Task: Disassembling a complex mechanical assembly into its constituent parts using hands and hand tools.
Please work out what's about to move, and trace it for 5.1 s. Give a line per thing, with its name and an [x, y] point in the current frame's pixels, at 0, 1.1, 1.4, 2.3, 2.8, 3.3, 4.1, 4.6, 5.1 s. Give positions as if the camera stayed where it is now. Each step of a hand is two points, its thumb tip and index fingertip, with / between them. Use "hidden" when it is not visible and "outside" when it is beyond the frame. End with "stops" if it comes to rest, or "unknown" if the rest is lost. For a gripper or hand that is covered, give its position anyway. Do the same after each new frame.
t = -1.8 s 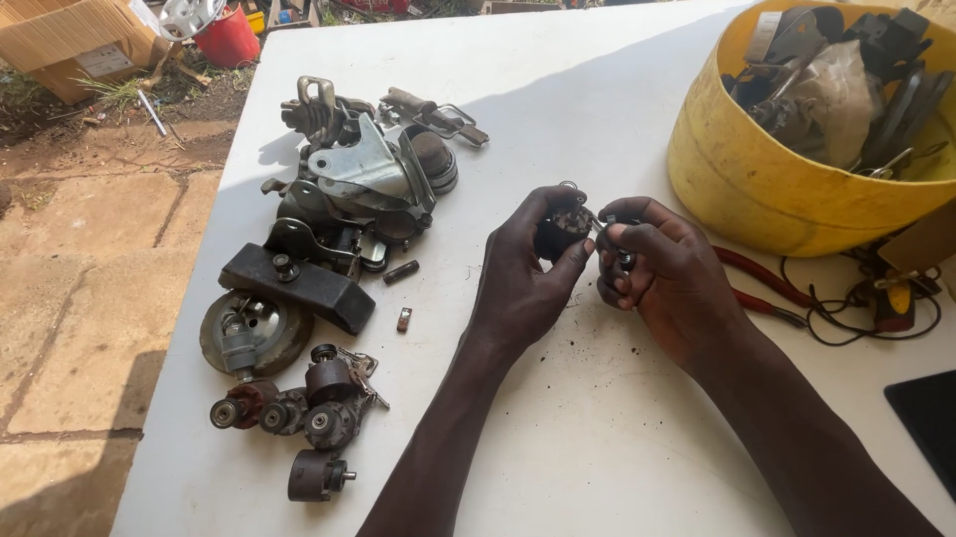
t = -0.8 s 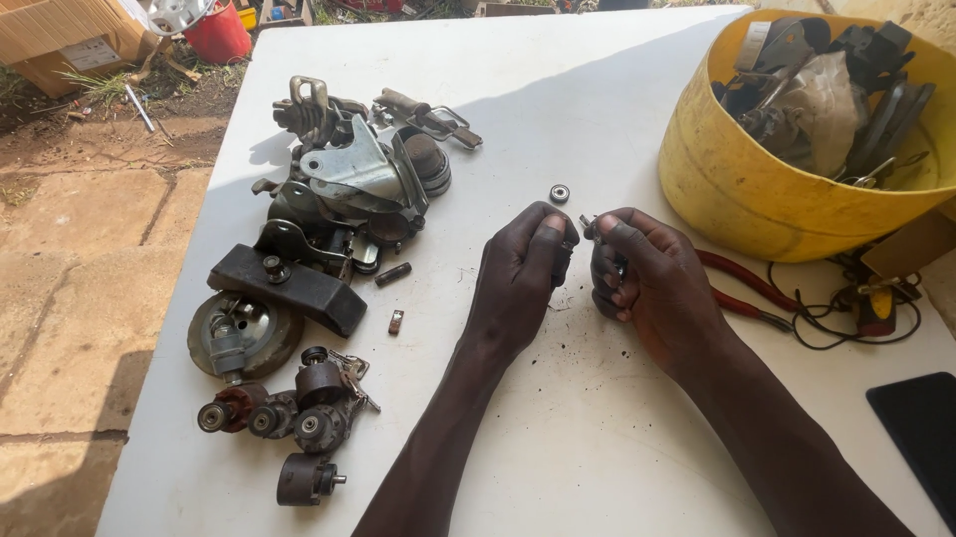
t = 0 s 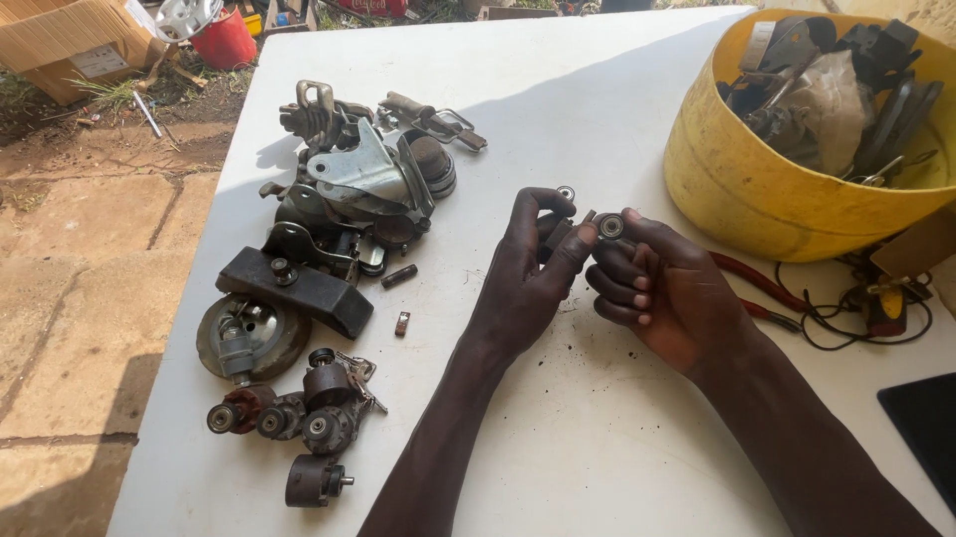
small dark motor rotor assembly: [551, 236] [514, 235] [512, 236] [518, 249] [512, 249] [517, 247] [528, 256] [526, 245] [507, 237]
small round ball bearing: [565, 194] [565, 194] [562, 201] [571, 222] [560, 226] [548, 235] [539, 250] [552, 243] hidden
small round ball bearing: [609, 227] [553, 230] stops
left hand: [587, 234]/[579, 213] [503, 209]/[514, 196] [498, 210]/[514, 197] [559, 228]/[567, 236] [550, 230]/[558, 237] [510, 226]/[536, 208] [521, 233]/[547, 228] [564, 248]/[556, 236] [549, 227]/[537, 225]
right hand: [620, 210]/[604, 246] [595, 193]/[587, 184] [572, 203]/[559, 183] [586, 214]/[567, 215] [564, 238]/[558, 212] [553, 252]/[545, 227] [542, 262]/[539, 237] [549, 255]/[549, 239] [595, 232]/[554, 210]

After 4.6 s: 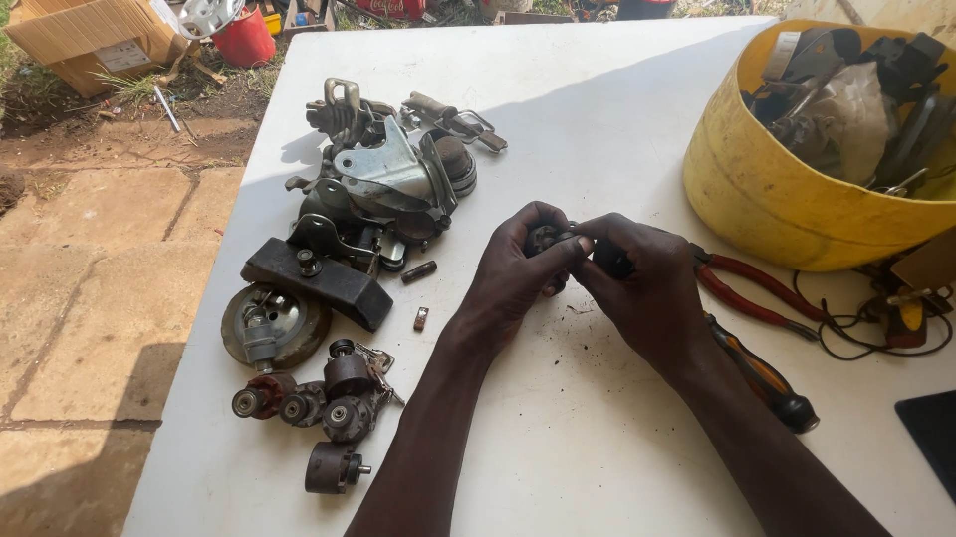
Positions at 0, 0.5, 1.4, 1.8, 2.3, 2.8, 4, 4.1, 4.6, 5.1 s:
small dark motor rotor assembly: [545, 243] [526, 236] [532, 251] [560, 253] [529, 238] [551, 249] stops
left hand: [583, 247]/[575, 235] [569, 226]/[556, 225] [542, 208]/[547, 213] [553, 221]/[574, 224] [521, 211]/[534, 216] [541, 219]/[556, 229] [542, 221]/[563, 228] stops
right hand: [568, 254]/[568, 238] [616, 233]/[574, 210] [612, 240]/[593, 212] [558, 261]/[566, 239] [570, 255]/[585, 236] [552, 270]/[567, 246] [559, 265]/[569, 250] [556, 263]/[568, 250] [560, 264]/[561, 240] [563, 264]/[566, 235]

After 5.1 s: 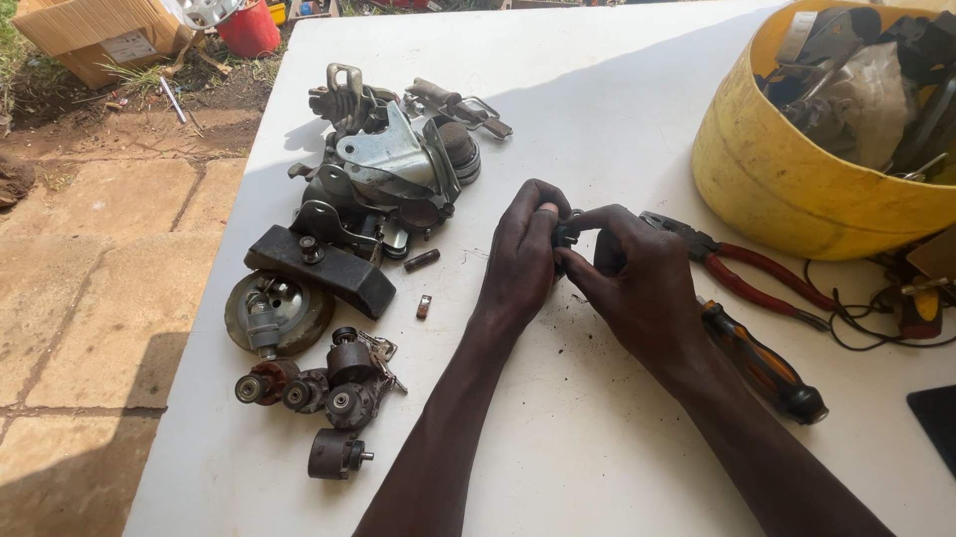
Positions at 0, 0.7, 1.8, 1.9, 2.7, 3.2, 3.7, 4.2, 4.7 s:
small round ball bearing: [568, 234] [598, 220] [568, 237] [569, 238] [580, 238] [573, 240] [578, 236] [568, 239] [567, 242]
right hand: [566, 251]/[570, 222] [596, 233]/[601, 207] [571, 249]/[574, 235] [570, 254]/[573, 236] [574, 251]/[583, 230] [573, 251]/[581, 231] [572, 234]/[566, 245] [569, 252]/[575, 238] [560, 251]/[572, 237]

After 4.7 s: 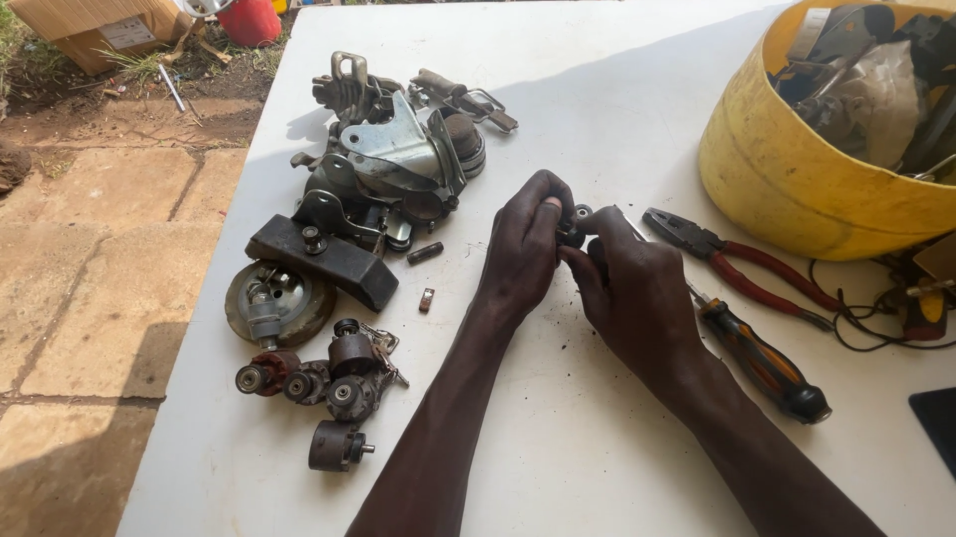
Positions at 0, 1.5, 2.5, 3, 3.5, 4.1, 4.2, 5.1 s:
left hand: [554, 206]/[574, 212] [563, 213]/[585, 215] [560, 199]/[585, 206] [568, 214]/[589, 210] stops

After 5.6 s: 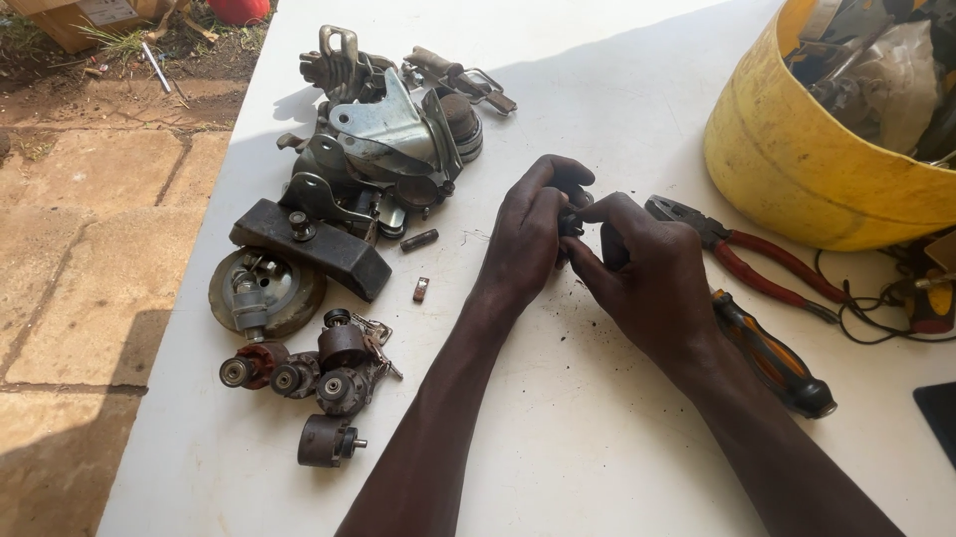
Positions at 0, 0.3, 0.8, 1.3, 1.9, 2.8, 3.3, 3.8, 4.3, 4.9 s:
small dark motor rotor assembly: [568, 222] [564, 222] [551, 216] [548, 211] [547, 211] [587, 230] [568, 221] [552, 220] [562, 232] [565, 229]
small round ball bearing: [574, 225] [579, 227] [589, 212] [602, 216] [626, 204] [683, 183] [680, 182] hidden hidden hidden
tiny metal washer: hidden hidden hidden hidden hidden hidden hidden [568, 218] [582, 238] [577, 221]
left hand: [563, 200]/[594, 175] [558, 200]/[589, 172] [542, 172]/[574, 162] [540, 164]/[572, 164] [539, 163]/[572, 163] [646, 235]/[651, 215] [616, 214]/[621, 207] [558, 186]/[565, 150] [572, 190]/[577, 143] [567, 193]/[581, 163]
right hand: [575, 242]/[581, 220] [572, 241]/[584, 217] [604, 207]/[575, 208] [620, 204]/[580, 195] [637, 196]/[604, 193] [690, 171]/[672, 165] [685, 172]/[672, 166] [578, 229]/[571, 212] [585, 237]/[576, 221] [580, 226]/[571, 214]

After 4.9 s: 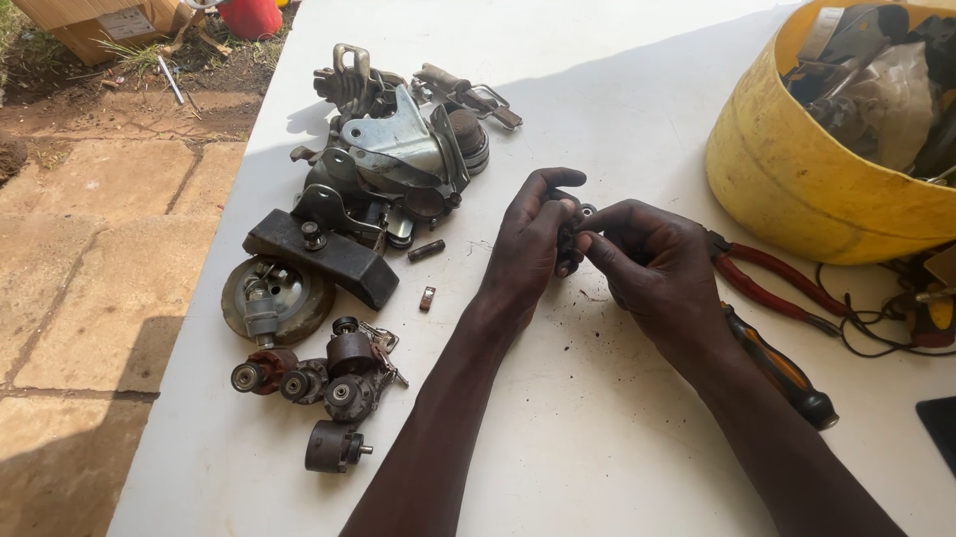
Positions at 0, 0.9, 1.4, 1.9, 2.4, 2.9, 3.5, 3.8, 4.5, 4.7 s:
small dark motor rotor assembly: [568, 242] [542, 219] [541, 221] [546, 226] [545, 228] [548, 225] stops
tiny metal washer: [580, 234] [613, 281] [624, 287] [621, 287] [618, 289] [623, 290] [623, 292] [625, 296] [624, 344] [614, 486]
left hand: [570, 207]/[583, 178] [537, 181]/[550, 170] [522, 179]/[550, 173] [530, 172]/[558, 176] [536, 172]/[562, 172] [538, 176]/[564, 178] [549, 179]/[571, 183] stops
right hand: [582, 239]/[574, 228] [615, 288]/[608, 282] [636, 284]/[624, 273] [627, 298]/[619, 289] [633, 298]/[634, 266] [643, 292]/[623, 276] [633, 310]/[618, 293] [622, 308]/[630, 296] [662, 387]/[625, 351] outside/[623, 485]

